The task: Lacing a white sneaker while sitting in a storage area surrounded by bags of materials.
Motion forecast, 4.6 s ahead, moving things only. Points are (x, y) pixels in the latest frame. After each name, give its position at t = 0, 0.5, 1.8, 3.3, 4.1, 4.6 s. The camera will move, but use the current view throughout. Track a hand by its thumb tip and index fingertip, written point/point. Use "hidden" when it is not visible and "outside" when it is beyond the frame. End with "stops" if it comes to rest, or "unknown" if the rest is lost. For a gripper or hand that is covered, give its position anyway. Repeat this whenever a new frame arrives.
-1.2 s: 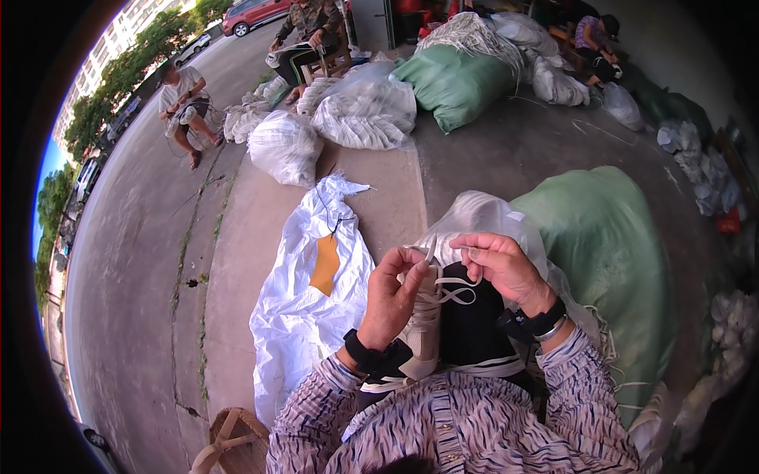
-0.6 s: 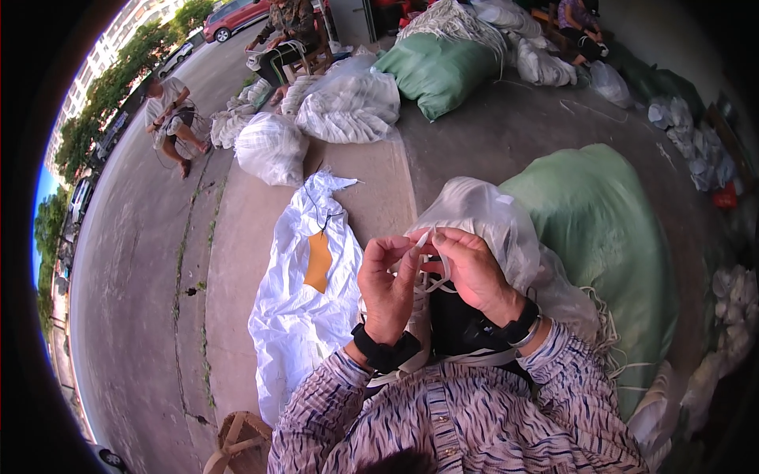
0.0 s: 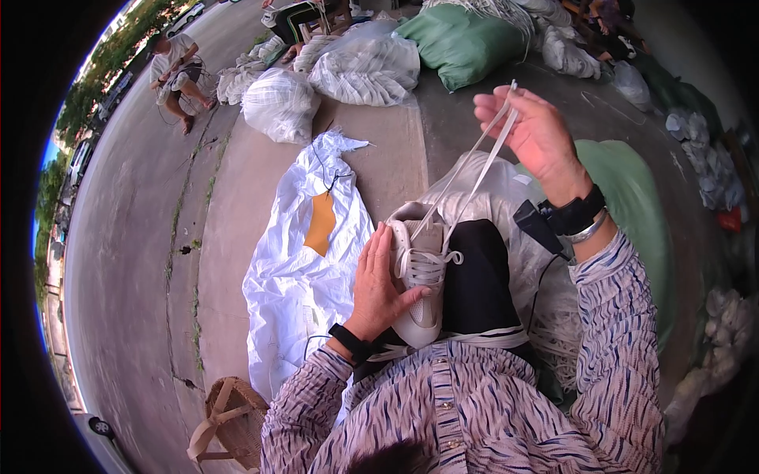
white shoelace: (457, 201) (490, 179) (420, 254) (420, 256) (432, 248) (418, 263)
left hand: (421, 291)/(388, 229) (405, 209)/(411, 198) (373, 240)/(369, 230) (353, 254)/(369, 247) (387, 245)/(390, 239) (388, 244)/(387, 247)
right hand: (521, 88)/(503, 89) (574, 53)/(529, 41) (454, 245)/(455, 247) (445, 240)/(440, 239) (443, 203)/(445, 198) (414, 238)/(410, 235)

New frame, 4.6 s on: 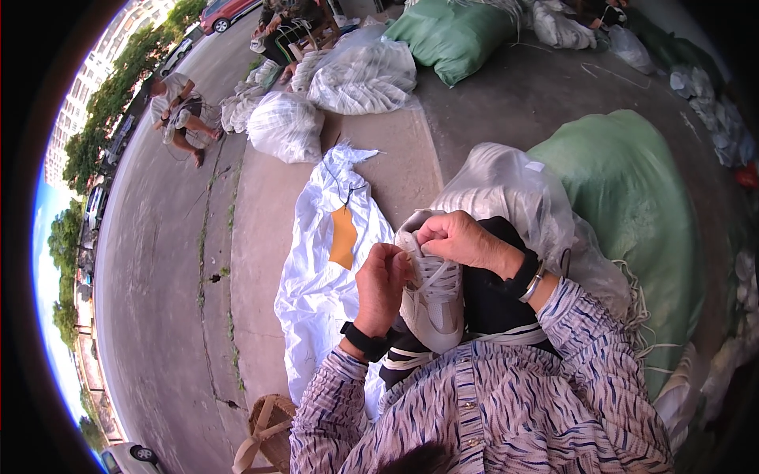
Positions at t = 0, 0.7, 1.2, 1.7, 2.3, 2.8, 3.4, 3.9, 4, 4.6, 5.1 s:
white sneaker upper: (432, 282) (432, 283) (431, 281) (433, 281) (435, 281) (438, 282) (432, 277) (432, 277) (432, 277) (425, 281) (387, 293)
white shoelace: (434, 270) (434, 270) (429, 272) (443, 245) (441, 250) (437, 245) (438, 260) (434, 274) (433, 275) (430, 269) (394, 280)
left hand: (402, 255)/(402, 259) (406, 256)/(398, 255) (411, 251)/(407, 256) (405, 261)/(413, 267) (422, 264)/(421, 259) (430, 277)/(431, 270) (436, 290)/(432, 282) (424, 299)/(418, 287) (419, 299)/(411, 284) (400, 264)/(406, 279) (346, 280)/(363, 294)
right hand: (427, 247)/(423, 244) (430, 251)/(418, 243) (425, 248)/(417, 242) (484, 200)/(485, 200) (466, 259)/(461, 252) (459, 269)/(459, 264) (464, 281)/(460, 280) (470, 271)/(471, 266) (470, 275)/(470, 268) (447, 256)/(458, 260) (413, 265)/(419, 266)

